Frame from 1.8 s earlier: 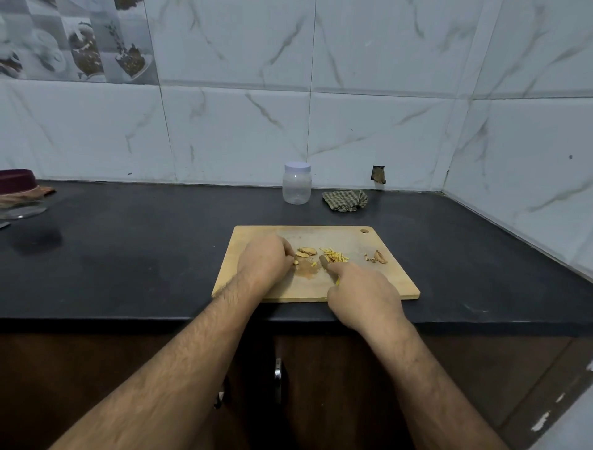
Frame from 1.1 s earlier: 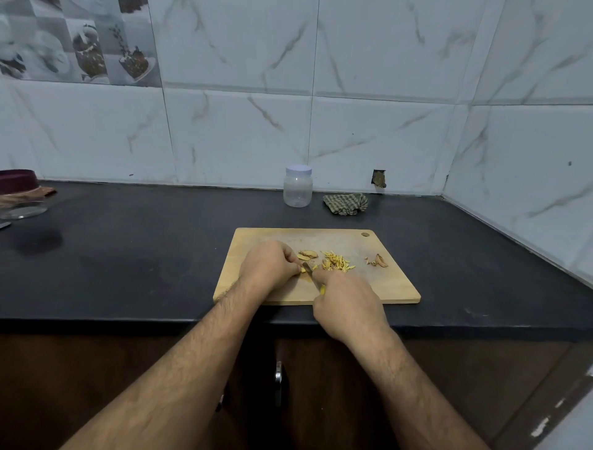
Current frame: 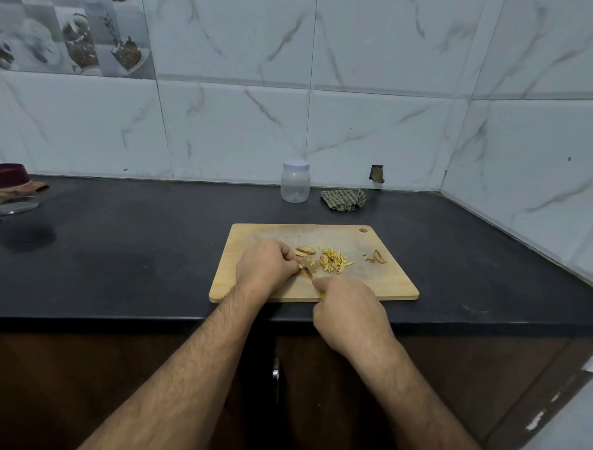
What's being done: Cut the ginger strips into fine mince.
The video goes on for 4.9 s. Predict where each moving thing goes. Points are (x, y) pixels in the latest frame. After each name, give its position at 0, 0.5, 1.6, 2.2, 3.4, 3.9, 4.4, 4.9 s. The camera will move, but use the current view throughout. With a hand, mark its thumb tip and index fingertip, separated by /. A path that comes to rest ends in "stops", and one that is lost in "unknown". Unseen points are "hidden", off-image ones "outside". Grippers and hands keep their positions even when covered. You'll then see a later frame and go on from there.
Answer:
small knife with yellow handle: (313, 281) (309, 277) (304, 271) (319, 282) (324, 273) (325, 274) (323, 277) (316, 275)
ginger slice: (301, 253) (301, 253) (301, 253) (301, 253) (302, 253) (302, 256) (301, 268) (302, 266)
left hand: (295, 262)/(296, 266) (293, 263)/(296, 266) (291, 263)/(293, 269) (288, 258)/(289, 270) (297, 253)/(298, 251) (300, 251)/(295, 258) (290, 259)/(288, 267) (300, 268)/(298, 268)
right hand: (324, 301)/(309, 282) (316, 293)/(303, 263) (313, 292)/(300, 267) (324, 292)/(316, 274) (325, 282)/(322, 262) (327, 283)/(321, 263) (330, 290)/(320, 266) (322, 288)/(310, 260)

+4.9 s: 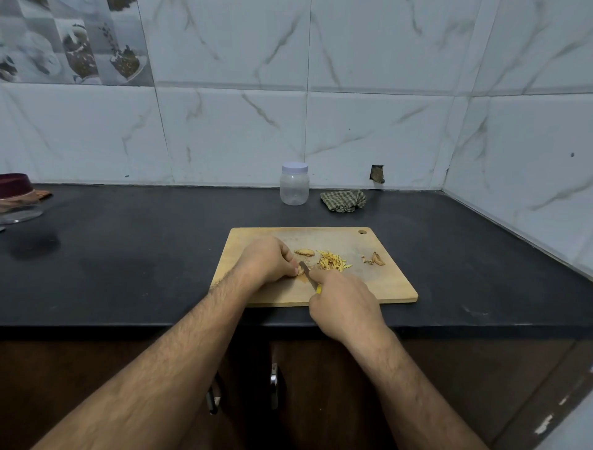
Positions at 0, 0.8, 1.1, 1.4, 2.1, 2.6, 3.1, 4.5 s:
small knife with yellow handle: (312, 279) (306, 276) (311, 285) (309, 281) (310, 287) (308, 283) (301, 274) (308, 282)
right hand: (318, 292)/(306, 264) (312, 293)/(300, 270) (321, 302)/(306, 282) (316, 296)/(302, 269) (322, 306)/(305, 285) (314, 296)/(302, 267) (311, 296)/(297, 273) (315, 296)/(304, 269)

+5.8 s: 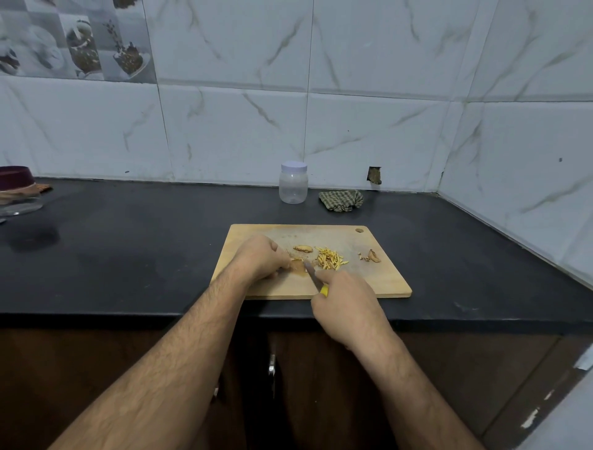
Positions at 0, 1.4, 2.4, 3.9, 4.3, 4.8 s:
small knife with yellow handle: (316, 278) (317, 267) (319, 263) (307, 275) (304, 272) (307, 277)
ginger slice: (303, 249) (303, 249) (293, 246) (298, 267) stops
left hand: (286, 264)/(285, 268) (289, 244)/(296, 234) (294, 241)/(286, 245) (297, 270)/(295, 264) stops
right hand: (319, 292)/(312, 269) (323, 279)/(316, 255) (325, 277)/(318, 257) (319, 293)/(303, 268) (309, 288)/(299, 259) (317, 300)/(303, 277)

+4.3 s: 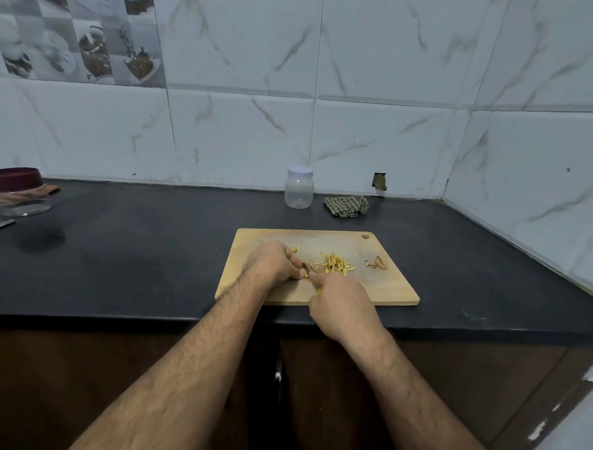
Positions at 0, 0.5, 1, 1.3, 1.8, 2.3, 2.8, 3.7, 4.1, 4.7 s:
left hand: (305, 276)/(302, 269) (304, 274)/(301, 268) (303, 275)/(299, 270) (302, 275)/(299, 269) (303, 275)/(301, 270) (297, 269)/(295, 270) (299, 268)/(296, 271) (297, 268)/(293, 271) (297, 266)/(293, 270) (277, 249)/(283, 252)
right hand: (317, 295)/(307, 266) (325, 307)/(311, 284) (318, 294)/(309, 264) (314, 294)/(304, 264) (327, 299)/(313, 274) (316, 293)/(307, 266) (322, 303)/(304, 280) (314, 293)/(303, 264) (323, 301)/(311, 273) (315, 295)/(306, 268)

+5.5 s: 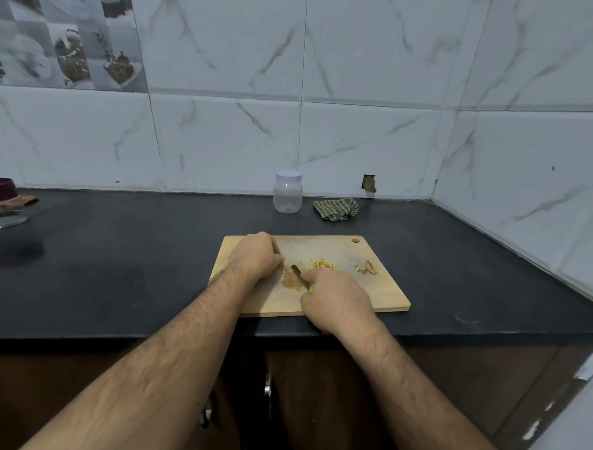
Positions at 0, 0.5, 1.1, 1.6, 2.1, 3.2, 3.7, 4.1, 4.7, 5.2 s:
ginger slice: (281, 258) (279, 275) (280, 272) (295, 280) (294, 279) (286, 268) (290, 272) (290, 273) (295, 277) (295, 278)
left hand: (277, 255)/(279, 259) (278, 270)/(270, 271) (282, 269)/(277, 265) (284, 273)/(285, 282) (285, 271)/(291, 275) (270, 261)/(270, 265) (283, 268)/(286, 271) (286, 264)/(285, 268) (295, 282)/(293, 275) (296, 279)/(293, 274)
right hand: (312, 292)/(300, 270) (313, 294)/(301, 269) (315, 292)/(305, 263) (321, 301)/(306, 269) (316, 302)/(307, 273) (315, 306)/(299, 277) (321, 295)/(304, 267) (319, 294)/(303, 265) (313, 301)/(300, 272) (309, 303)/(298, 281)

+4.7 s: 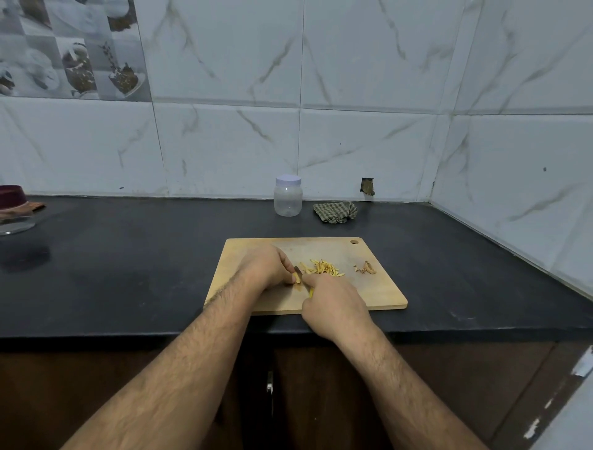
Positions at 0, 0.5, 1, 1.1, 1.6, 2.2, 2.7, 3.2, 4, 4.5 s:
small knife with yellow handle: (303, 279) (301, 282) (307, 288) (304, 285) (300, 284) (306, 288) (299, 282) (306, 292) (297, 280) (305, 284)
right hand: (312, 299)/(300, 272) (308, 301)/(298, 280) (315, 305)/(304, 275) (310, 302)/(301, 274) (307, 300)/(297, 275) (318, 310)/(304, 286) (308, 301)/(297, 278) (316, 314)/(303, 291) (305, 297)/(290, 271) (313, 308)/(304, 276)

